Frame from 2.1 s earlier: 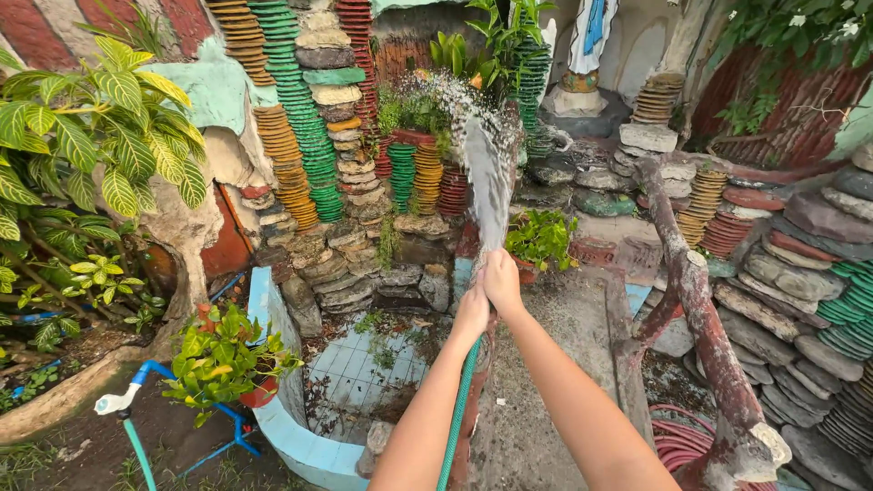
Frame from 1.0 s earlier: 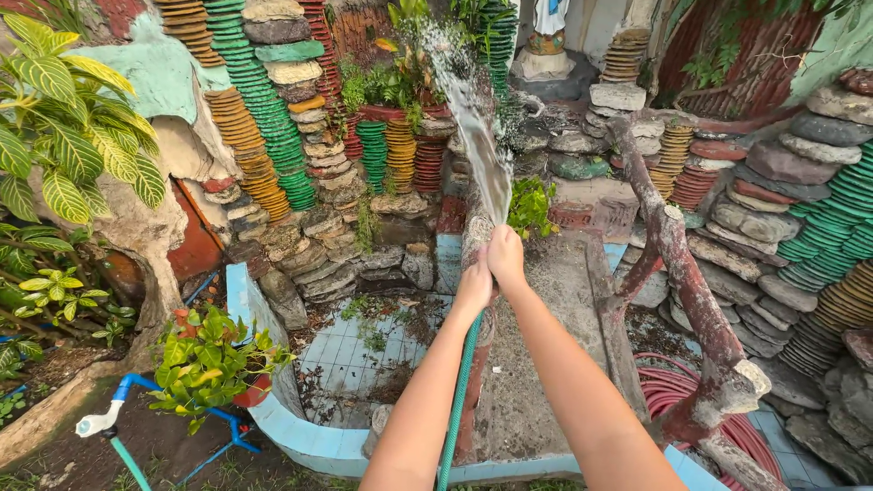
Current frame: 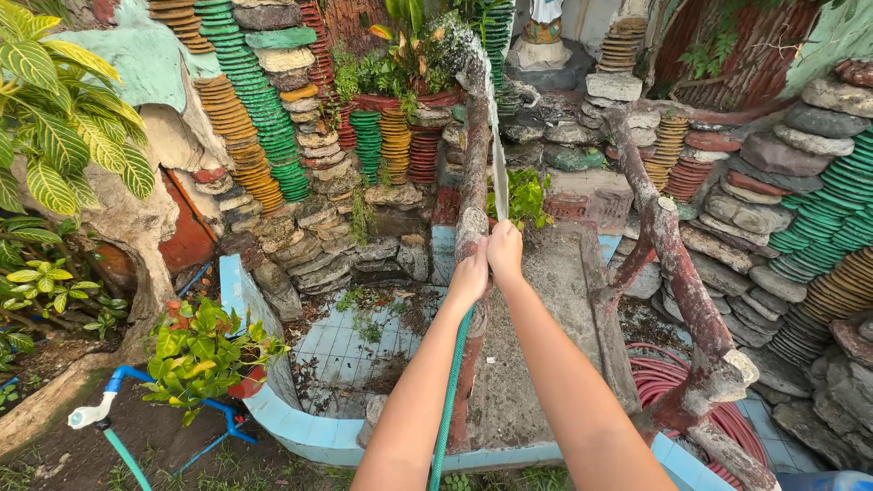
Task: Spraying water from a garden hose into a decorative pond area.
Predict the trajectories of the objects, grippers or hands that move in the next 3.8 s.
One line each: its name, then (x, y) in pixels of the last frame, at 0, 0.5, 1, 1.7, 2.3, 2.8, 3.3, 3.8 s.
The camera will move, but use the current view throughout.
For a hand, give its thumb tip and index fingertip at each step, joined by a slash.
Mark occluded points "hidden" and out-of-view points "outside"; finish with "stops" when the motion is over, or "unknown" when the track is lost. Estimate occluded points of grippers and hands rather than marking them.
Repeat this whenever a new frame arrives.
left hand: (482, 242)/(496, 274) (478, 257)/(482, 244) (478, 239)/(493, 273) (479, 238)/(494, 278) (479, 238)/(492, 283) (475, 256)/(474, 244) (473, 237)/(491, 279) (469, 234)/(490, 276)
right hand: (502, 226)/(486, 238) (497, 223)/(483, 235) (498, 223)/(484, 235) (497, 223)/(484, 235) (498, 224)/(484, 237) (487, 218)/(480, 236) (485, 217)/(482, 232) (478, 218)/(477, 230)

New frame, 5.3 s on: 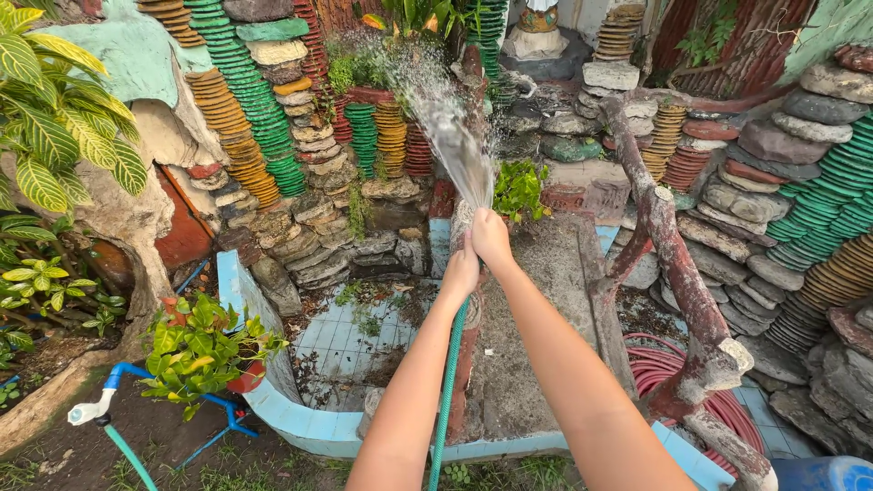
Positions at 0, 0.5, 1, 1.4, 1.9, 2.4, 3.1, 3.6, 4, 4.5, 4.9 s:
right hand: (478, 213)/(472, 228) (478, 220)/(476, 230) (473, 233)/(481, 231) (475, 233)/(483, 231) (483, 216)/(480, 230) (491, 220)/(475, 235) stops

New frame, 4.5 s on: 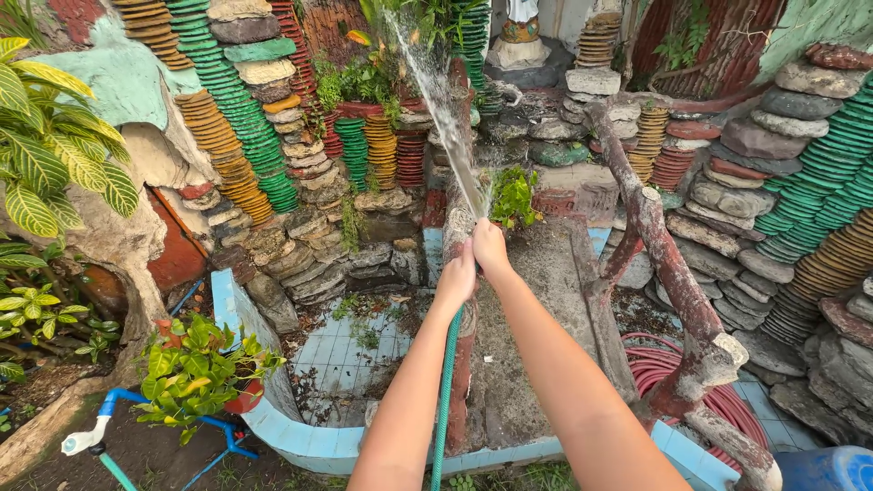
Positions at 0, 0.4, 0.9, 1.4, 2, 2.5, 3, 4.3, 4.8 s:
green garden hose: (450, 348) (452, 346) (449, 349) (448, 352) (450, 353) (450, 354) (453, 356) (450, 368) (529, 482)
left hand: (465, 241)/(482, 279) (466, 240)/(484, 275) (470, 238)/(479, 284) (475, 242)/(480, 287) (471, 244)/(482, 283) (463, 252)/(476, 263) (467, 249)/(488, 275) (479, 249)/(489, 292) (563, 363)/(567, 371)
right hand: (479, 223)/(466, 239) (480, 222)/(467, 238) (486, 226)/(472, 238) (491, 228)/(476, 239) (486, 229)/(475, 238) (480, 225)/(470, 241) (477, 225)/(470, 247) (496, 234)/(485, 246) (566, 334)/(551, 344)

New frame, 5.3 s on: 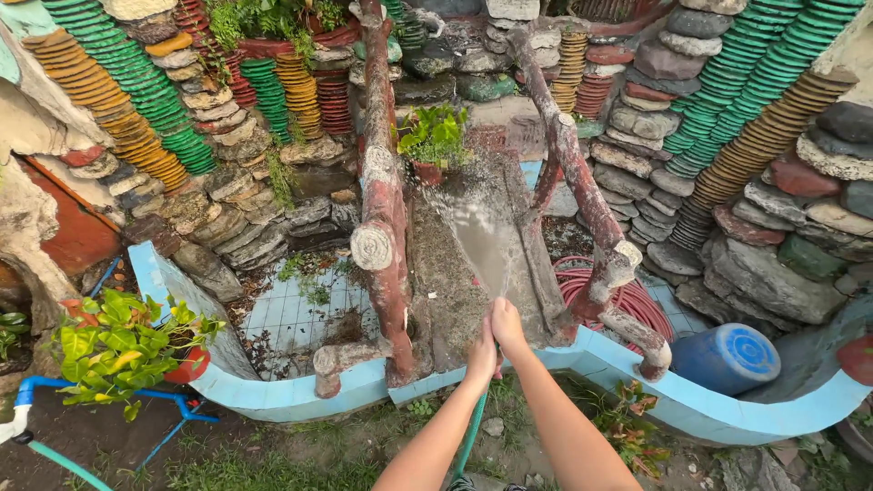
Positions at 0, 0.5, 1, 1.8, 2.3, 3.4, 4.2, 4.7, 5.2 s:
green garden hose: (475, 420) (489, 434) (499, 428) (498, 436) (504, 416) (537, 397) (537, 397) (544, 377) (565, 389)
left hand: (486, 320)/(503, 339) (490, 337)/(507, 360) (477, 346)/(507, 379) (486, 352)/(513, 384) (517, 318)/(541, 354) (543, 313)/(569, 344) (548, 309)/(573, 339) (593, 288)/(598, 318) (613, 295)/(618, 328)
right hand: (498, 302)/(488, 317) (501, 320)/(493, 334) (486, 327)/(478, 344) (503, 335)/(493, 356) (552, 308)/(536, 326) (564, 301)/(557, 320) (567, 299)/(554, 312) (622, 286)/(599, 298) (643, 288)/(620, 302)

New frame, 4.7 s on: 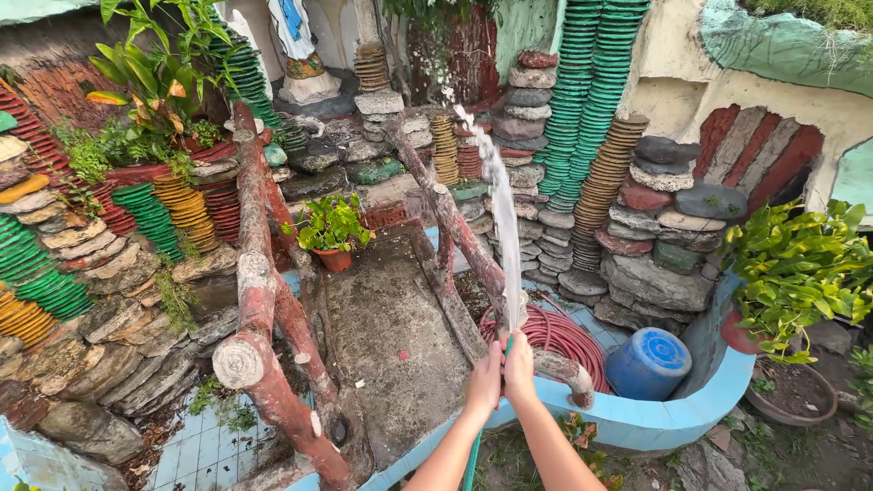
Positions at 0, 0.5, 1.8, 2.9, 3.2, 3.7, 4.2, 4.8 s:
green garden hose: (475, 447) (497, 453) (571, 323) (506, 428) (505, 426) (501, 429) (499, 432) (500, 438)
left hand: (493, 343)/(508, 369) (512, 344)/(527, 373) (556, 320)/(562, 345) (528, 319)/(542, 348) (526, 317)/(539, 344) (521, 318)/(535, 344) (522, 320)/(536, 348) (528, 327)/(540, 350)
right hand: (519, 331)/(503, 349) (535, 328)/(521, 348) (583, 310)/(571, 325) (547, 307)/(535, 322) (544, 303)/(531, 321) (541, 306)/(529, 324) (544, 307)/(532, 324) (548, 309)/(535, 327)

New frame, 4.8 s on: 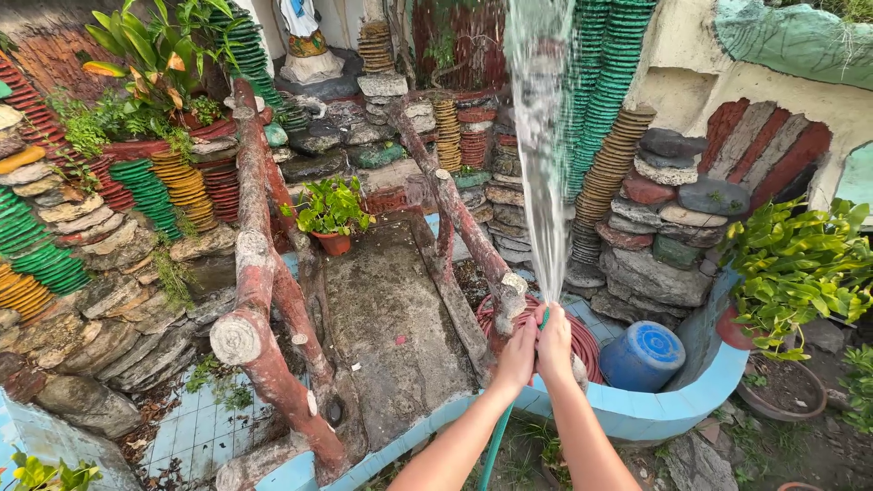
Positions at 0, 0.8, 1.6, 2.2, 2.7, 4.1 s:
left hand: (532, 321)/(542, 344) (539, 330)/(550, 353) (540, 338)/(551, 365) (531, 338)/(547, 365) (526, 339)/(544, 370) (539, 336)/(549, 363)
right hand: (552, 303)/(539, 321) (563, 316)/(548, 329) (559, 326)/(545, 339) (555, 327)/(542, 342) (548, 328)/(537, 344) (563, 323)/(549, 338)

